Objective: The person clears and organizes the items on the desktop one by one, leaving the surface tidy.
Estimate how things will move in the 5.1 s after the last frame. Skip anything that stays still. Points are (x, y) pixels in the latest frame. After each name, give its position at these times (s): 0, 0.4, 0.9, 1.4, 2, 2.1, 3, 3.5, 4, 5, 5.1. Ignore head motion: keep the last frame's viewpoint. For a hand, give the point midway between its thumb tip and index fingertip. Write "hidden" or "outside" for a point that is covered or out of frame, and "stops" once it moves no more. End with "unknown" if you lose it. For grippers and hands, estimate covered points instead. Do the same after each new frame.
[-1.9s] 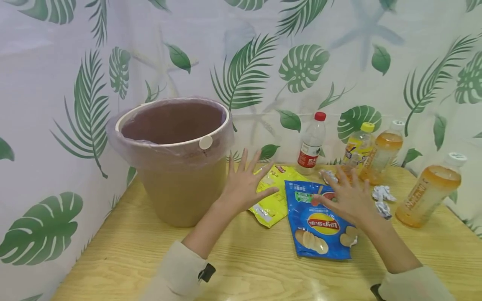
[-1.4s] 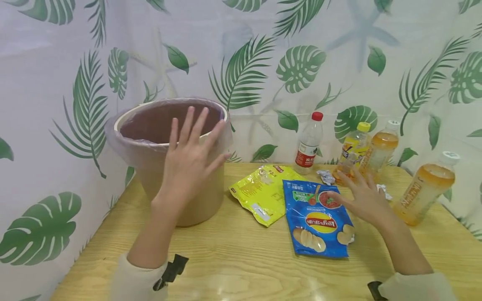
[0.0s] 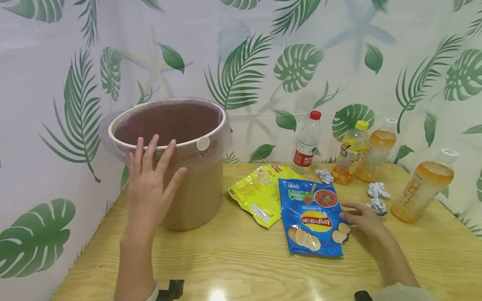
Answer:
blue Lay's chip bag: (313, 218) (313, 218) (322, 222) (321, 219) (319, 214) (318, 212) (313, 188) (309, 166) (293, 135) (253, 102) (250, 99)

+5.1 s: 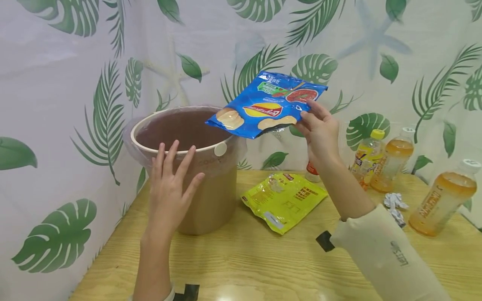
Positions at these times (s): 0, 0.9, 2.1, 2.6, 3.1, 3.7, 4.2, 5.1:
blue Lay's chip bag: (267, 105) (237, 103) (224, 116) (203, 143) hidden hidden hidden hidden
right hand: (306, 108) (267, 104) (248, 117) (244, 120) (259, 125) (295, 152) (309, 180) (314, 197)

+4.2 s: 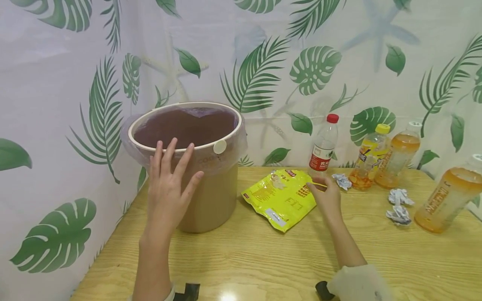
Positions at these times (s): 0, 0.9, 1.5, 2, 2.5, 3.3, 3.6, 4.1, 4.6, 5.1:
yellow chip bag: (283, 197) (283, 197) (290, 200) (291, 200) (291, 201) (293, 199) (293, 199) (293, 195) (292, 186) (290, 179)
right hand: (312, 178) (317, 194) (317, 197) (318, 196) (316, 195) (317, 192) (317, 192) (317, 189) (321, 183) (324, 177)

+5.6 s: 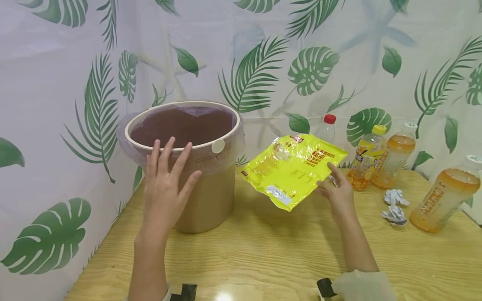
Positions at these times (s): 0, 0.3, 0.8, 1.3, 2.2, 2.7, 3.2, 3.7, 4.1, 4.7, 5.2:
yellow chip bag: (292, 169) (295, 165) (304, 159) (308, 153) (315, 134) (320, 113) (306, 98) (280, 83) (258, 78) (236, 85) (224, 96)
right hand: (324, 170) (327, 168) (334, 163) (338, 159) (346, 143) (354, 125) (338, 110) (313, 92) (290, 84) (263, 91) (249, 102)

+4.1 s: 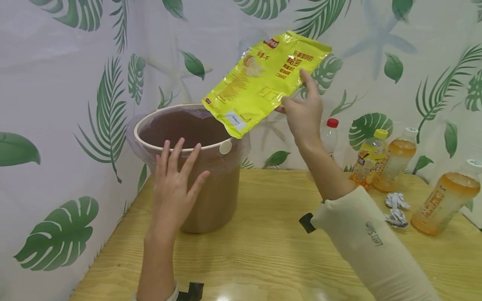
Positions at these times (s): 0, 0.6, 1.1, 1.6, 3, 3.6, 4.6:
yellow chip bag: (265, 82) (243, 88) (231, 99) (223, 113) hidden hidden hidden
right hand: (296, 88) (269, 94) (255, 105) (246, 115) (276, 128) (354, 153) (386, 200)

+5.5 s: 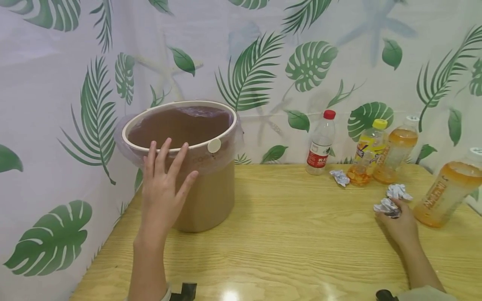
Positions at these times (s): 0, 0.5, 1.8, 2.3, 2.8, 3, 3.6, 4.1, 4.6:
crumpled white paper ball: (387, 207) (386, 209) (385, 209) (384, 209) (378, 204) (374, 201) (352, 193) (337, 187) (322, 173)
right hand: (381, 200) (382, 202) (383, 203) (382, 202) (376, 198) (371, 195) (352, 188) (341, 181) (325, 169)

